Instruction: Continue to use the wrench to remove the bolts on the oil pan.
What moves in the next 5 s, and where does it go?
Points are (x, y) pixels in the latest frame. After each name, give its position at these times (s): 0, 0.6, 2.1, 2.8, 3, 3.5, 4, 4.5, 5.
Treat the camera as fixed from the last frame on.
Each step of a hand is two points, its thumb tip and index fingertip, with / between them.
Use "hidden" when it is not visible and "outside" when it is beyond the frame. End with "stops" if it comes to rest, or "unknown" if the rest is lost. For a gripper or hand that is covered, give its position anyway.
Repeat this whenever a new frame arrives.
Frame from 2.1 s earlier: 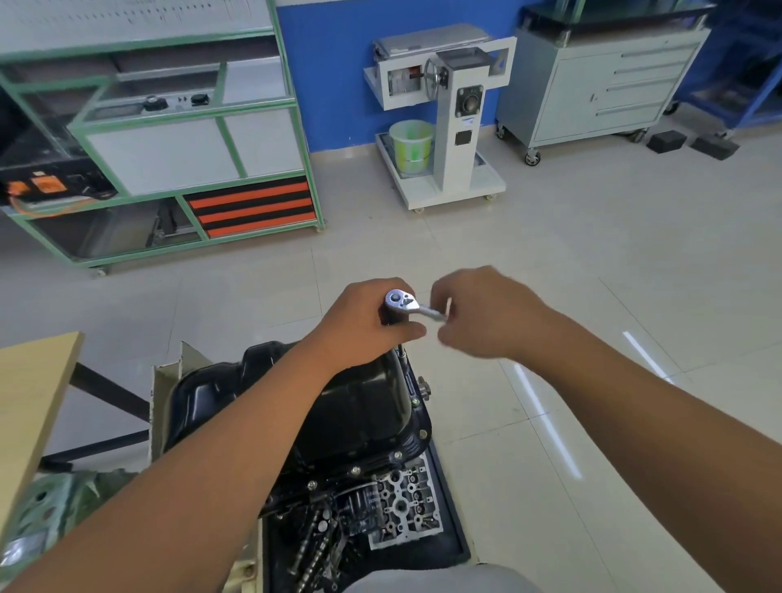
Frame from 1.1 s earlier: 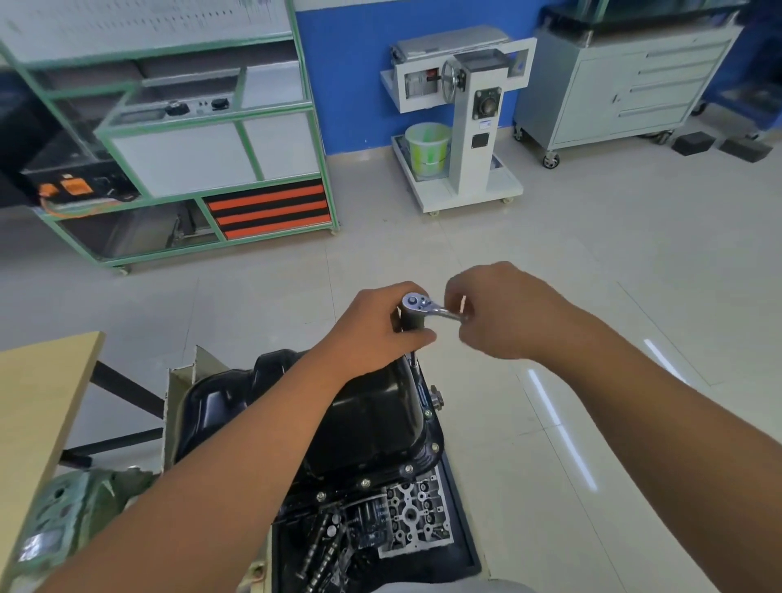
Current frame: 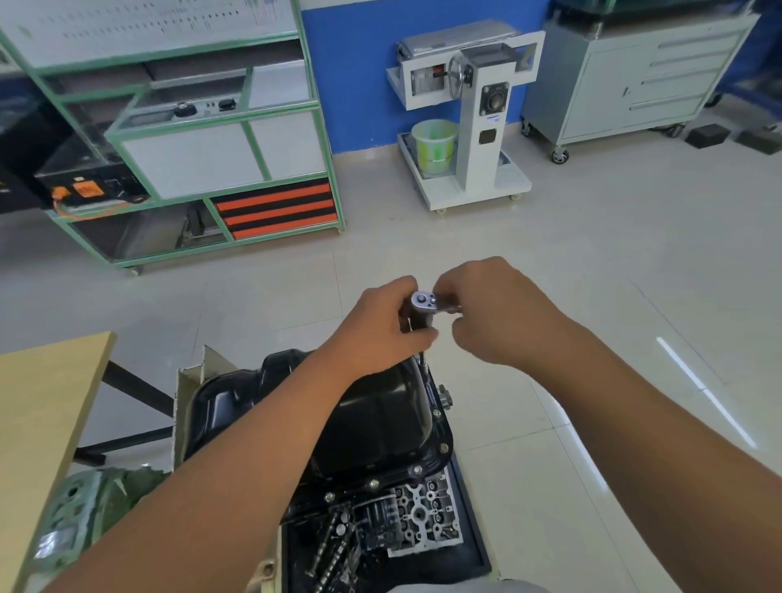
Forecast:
ratchet wrench with red handle: (452, 307) (457, 298) (449, 328) (462, 296) (448, 346) (462, 306) (454, 331) (452, 324) (471, 295)
left hand: (438, 332)/(424, 313) (444, 334)/(434, 320) (442, 333)/(439, 318) (443, 335)/(435, 320) (441, 333)/(433, 316) (444, 336)/(437, 321) (447, 341)/(437, 322) (442, 335)/(436, 323) (444, 336)/(442, 317)
right hand: (462, 319)/(440, 311) (479, 299)/(468, 293) (456, 342)/(448, 331) (474, 305)/(457, 292) (442, 362)/(437, 344) (469, 319)/(464, 311) (453, 344)/(445, 327) (447, 354)/(445, 338) (485, 304)/(470, 282)

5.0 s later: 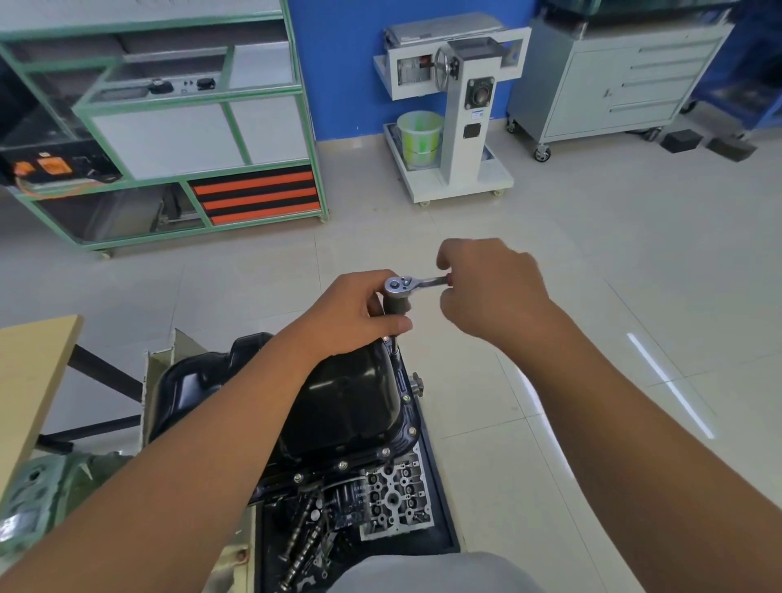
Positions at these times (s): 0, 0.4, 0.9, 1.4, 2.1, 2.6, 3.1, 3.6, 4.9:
ratchet wrench with red handle: (439, 281) (423, 310) (429, 291) (411, 335) (408, 296) (469, 265) (409, 359) (400, 360) (426, 349)
black-handled socket driver: (395, 309) (386, 308) (389, 307) (382, 312) (396, 320) (389, 309) (378, 302) (377, 301) (383, 307)
left hand: (412, 321)/(410, 302) (410, 321)/(406, 303) (408, 319)/(404, 301) (407, 326)/(406, 312) (420, 332)/(410, 320) (413, 316)/(396, 311) (400, 295)/(384, 297) (398, 295)/(384, 295) (397, 289)/(383, 285)
right hand: (452, 290)/(438, 269) (416, 325)/(418, 314) (435, 299)/(429, 284) (407, 355)/(407, 329) (396, 285)/(411, 314) (449, 205)/(446, 234) (393, 365)/(395, 363) (408, 366)/(405, 367) (416, 358)/(410, 355)

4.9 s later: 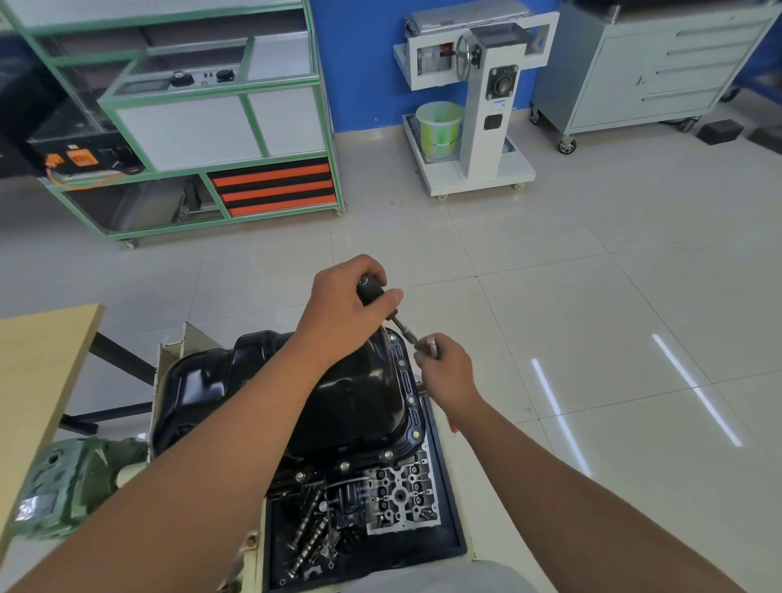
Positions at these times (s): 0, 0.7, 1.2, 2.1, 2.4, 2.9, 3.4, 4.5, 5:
black-handled socket driver: (387, 309) (390, 312) (403, 323) (400, 319) (398, 321) (398, 324) (397, 321) stops
left hand: (402, 291)/(388, 286) (406, 309)/(396, 304) (412, 305)/(415, 298) (402, 297)/(410, 278) (406, 303)/(411, 289) (416, 312)/(400, 294) (408, 309)/(402, 284) (418, 313)/(400, 289) (412, 307)/(401, 281)
right hand: (423, 359)/(417, 356) (406, 364)/(418, 365) stops

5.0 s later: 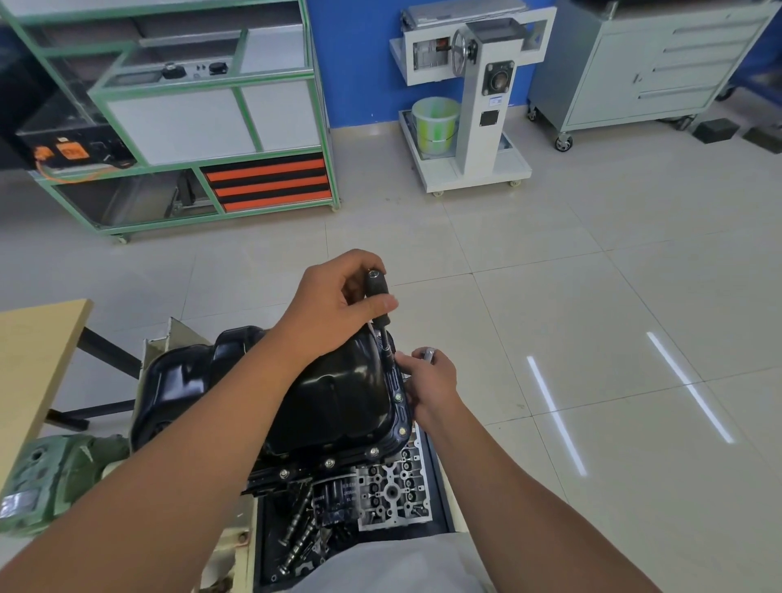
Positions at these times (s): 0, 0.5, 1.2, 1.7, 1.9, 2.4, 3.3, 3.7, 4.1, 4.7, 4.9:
ratchet wrench with red handle: (428, 357) (427, 358) (428, 357) (426, 363) (427, 362) (425, 361) (415, 394) stops
black-handled socket driver: (381, 312) (370, 298) (352, 301) stops
left hand: (397, 303)/(385, 276) (375, 255)/(368, 246) (382, 372)/(394, 347) (385, 345)/(395, 338) (383, 342)/(396, 336) (390, 343)/(395, 336) (392, 352)/(395, 342) (386, 353)/(394, 341) (386, 349)/(393, 338) stops
right hand: (394, 360)/(412, 361) (393, 359)/(412, 361) (394, 374)/(408, 361) (392, 371)/(409, 363) (392, 371)/(407, 360) (399, 376)/(410, 364) (409, 367)/(401, 362) stops

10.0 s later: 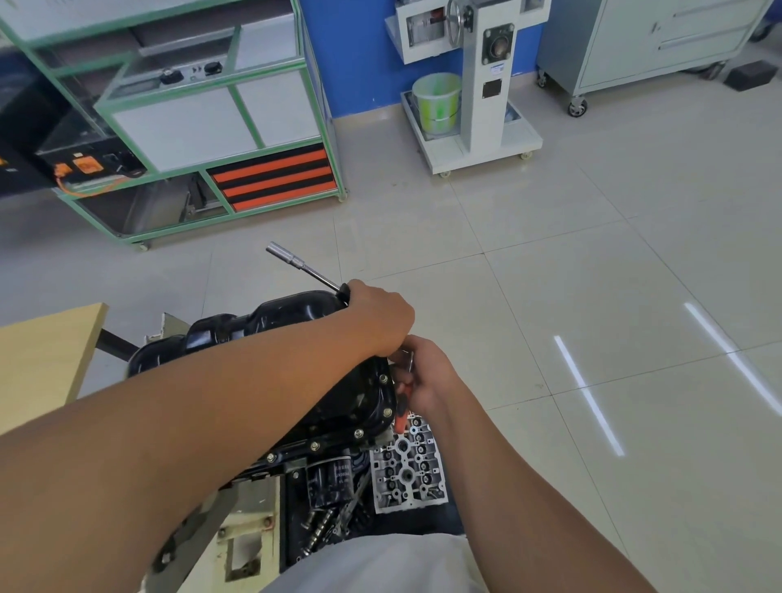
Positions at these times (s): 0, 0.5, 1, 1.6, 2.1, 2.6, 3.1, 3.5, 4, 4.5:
ratchet wrench with red handle: (404, 384) (403, 385) (403, 383) (403, 383) (402, 382) (403, 382) (402, 385) (417, 376) (408, 320) (390, 346)
black-handled socket driver: (335, 289) (337, 288) (333, 288) (334, 289) (335, 288) (333, 289) (331, 284) (314, 280) (354, 236) (335, 283)
small oil pan bolt: hidden hidden hidden hidden hidden hidden hidden (392, 326) (387, 264) hidden
left hand: (370, 329)/(379, 325) (370, 324)/(378, 323) (371, 328)/(378, 323) (372, 328)/(376, 325) (370, 330)/(372, 330) (369, 329)/(372, 330) (368, 329)/(369, 330) (384, 312)/(373, 315) (374, 245)/(379, 249) (338, 223)/(351, 224)
right hand: (395, 351)/(390, 349) (394, 351)/(393, 350) (392, 350)/(390, 349) (392, 350)/(389, 349) (393, 350)/(391, 351) (394, 351)/(390, 348) (392, 352)/(385, 351) (403, 331)/(401, 334) (388, 273)/(391, 274) (376, 356)/(381, 363)

